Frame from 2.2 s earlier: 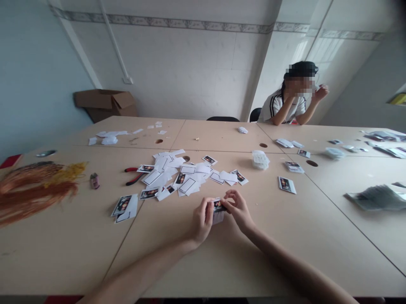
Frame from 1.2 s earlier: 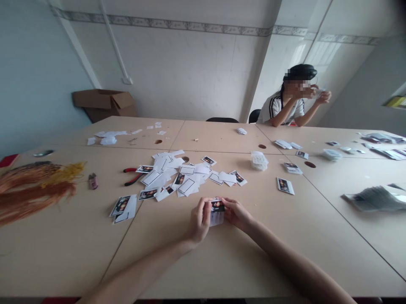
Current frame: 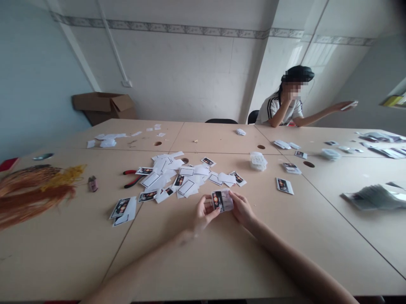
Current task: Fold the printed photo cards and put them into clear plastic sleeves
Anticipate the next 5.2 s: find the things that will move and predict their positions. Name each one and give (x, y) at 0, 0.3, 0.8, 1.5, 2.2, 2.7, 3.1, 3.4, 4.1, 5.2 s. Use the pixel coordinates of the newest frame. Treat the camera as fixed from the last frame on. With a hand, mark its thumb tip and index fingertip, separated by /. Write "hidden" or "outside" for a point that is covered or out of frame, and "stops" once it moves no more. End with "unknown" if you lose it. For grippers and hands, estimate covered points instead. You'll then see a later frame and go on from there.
clear plastic case with photo card: (222, 201) (217, 198) (214, 201) (217, 199) (214, 201) (216, 205) (214, 204) (218, 205) (216, 205) (215, 205)
left hand: (222, 209)/(214, 199) (219, 205)/(211, 196) (221, 210)/(213, 198) (220, 208)/(212, 186) (221, 210)/(215, 193) (223, 213)/(213, 200) unknown
right hand: (230, 192)/(225, 195) (225, 196)/(220, 197) (223, 199)/(218, 201) (226, 194)/(220, 199) (223, 199)/(222, 207) (224, 198)/(226, 209) (222, 202)/(220, 205) (225, 202)/(222, 205) (224, 199)/(221, 196) (223, 202)/(219, 188)

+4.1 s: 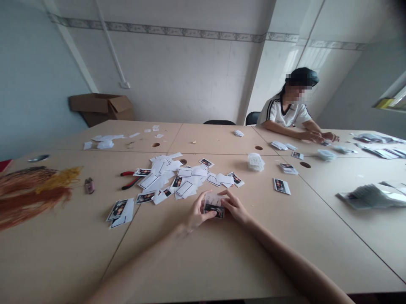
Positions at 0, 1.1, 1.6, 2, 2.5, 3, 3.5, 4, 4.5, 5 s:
clear plastic case with photo card: (214, 206) (213, 206) (215, 204) (215, 203) (215, 205) (220, 216) (218, 211) (218, 212) (217, 211) (224, 213)
left hand: (217, 213)/(213, 193) (219, 210)/(207, 199) (216, 205)/(208, 200) (213, 203)/(208, 199) (212, 203)/(206, 200) (219, 213)/(217, 204) (214, 204)/(210, 201) (215, 204)/(209, 206) (210, 201)/(209, 207) (219, 214)/(221, 219)
right hand: (222, 200)/(219, 197) (221, 203)/(217, 189) (223, 199)/(216, 192) (216, 205)/(219, 207) (220, 203)/(217, 208) (218, 204)/(217, 206) (225, 197)/(224, 207) (223, 197)/(223, 207) (219, 205)/(219, 198) (219, 201)/(224, 207)

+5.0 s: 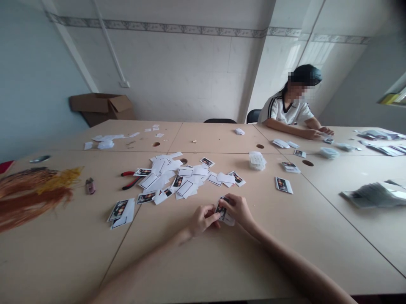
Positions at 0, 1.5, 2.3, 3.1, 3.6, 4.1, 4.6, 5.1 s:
clear plastic case with photo card: (225, 213) (214, 204) (219, 205) (300, 182) stops
left hand: (220, 214)/(222, 219) (211, 199)/(212, 201) (203, 195)/(212, 204) (209, 199)/(214, 209) (207, 202)/(212, 210) (208, 203)/(214, 210) (208, 204)/(214, 211) (205, 207)/(210, 207)
right hand: (221, 201)/(225, 206) (223, 197)/(217, 195) (226, 202)/(225, 196) (298, 182)/(306, 182) (295, 178)/(302, 170) (263, 181)/(261, 172) (257, 180)/(255, 172) (251, 168)/(250, 159)

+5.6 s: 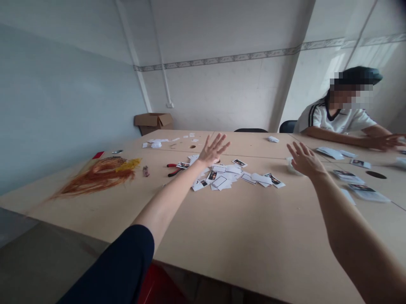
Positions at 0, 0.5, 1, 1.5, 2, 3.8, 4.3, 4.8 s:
clear plastic case with yellowish pieces: hidden hidden hidden hidden (293, 147) (265, 156) (269, 156) (266, 152)
clear plastic case with pale pieces: hidden hidden hidden hidden (293, 149) (256, 162) (251, 158) (249, 154)
left hand: (219, 155)/(231, 141) (213, 136)/(221, 120) (222, 153)/(234, 138) (255, 160)/(268, 149) (264, 166)/(271, 149) (251, 165)/(257, 163) (249, 160)/(249, 158) (246, 156)/(245, 156)
right hand: (292, 158)/(287, 145) (290, 155)/(282, 141) (287, 159)/(284, 147) (298, 164)/(294, 166) (300, 142)/(297, 137) (272, 153)/(271, 152) (275, 153)/(274, 153) (273, 151)/(272, 150)

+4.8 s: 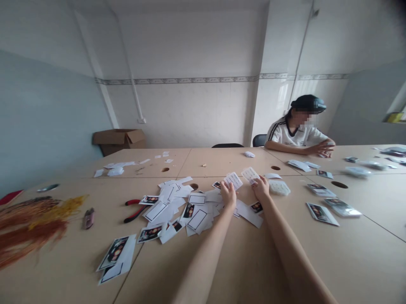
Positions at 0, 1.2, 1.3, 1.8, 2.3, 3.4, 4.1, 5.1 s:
clear plastic case with yellowish pieces: (250, 176) (260, 192) (267, 193) (260, 189) (248, 185) (244, 187) stops
clear plastic case with pale pieces: (233, 181) (230, 178) (231, 178) (233, 181) (260, 188) (286, 178) (281, 188) (275, 180)
left hand: (230, 183)/(229, 184) (227, 182)/(226, 181) (228, 182)/(227, 181) (230, 184)/(229, 179) (248, 186)/(247, 189) (237, 182)/(241, 183) stops
right hand: (257, 175)/(255, 172) (260, 197)/(260, 194) (261, 198)/(259, 195) (262, 194)/(263, 201) (262, 195)/(259, 196) (292, 191)/(286, 186) (291, 199)/(280, 195) (271, 184)/(273, 179)

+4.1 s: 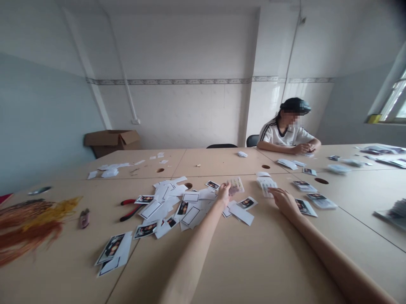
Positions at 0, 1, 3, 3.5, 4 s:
clear plastic case with pale pieces: (267, 185) (262, 178) (266, 179) stops
printed photo card: (305, 208) (305, 208) hidden (297, 186) (243, 188)
left hand: (230, 182)/(233, 183) (229, 181)/(232, 183) (238, 187)/(233, 185) stops
right hand: (277, 195)/(268, 192) (260, 182)/(262, 177) unknown

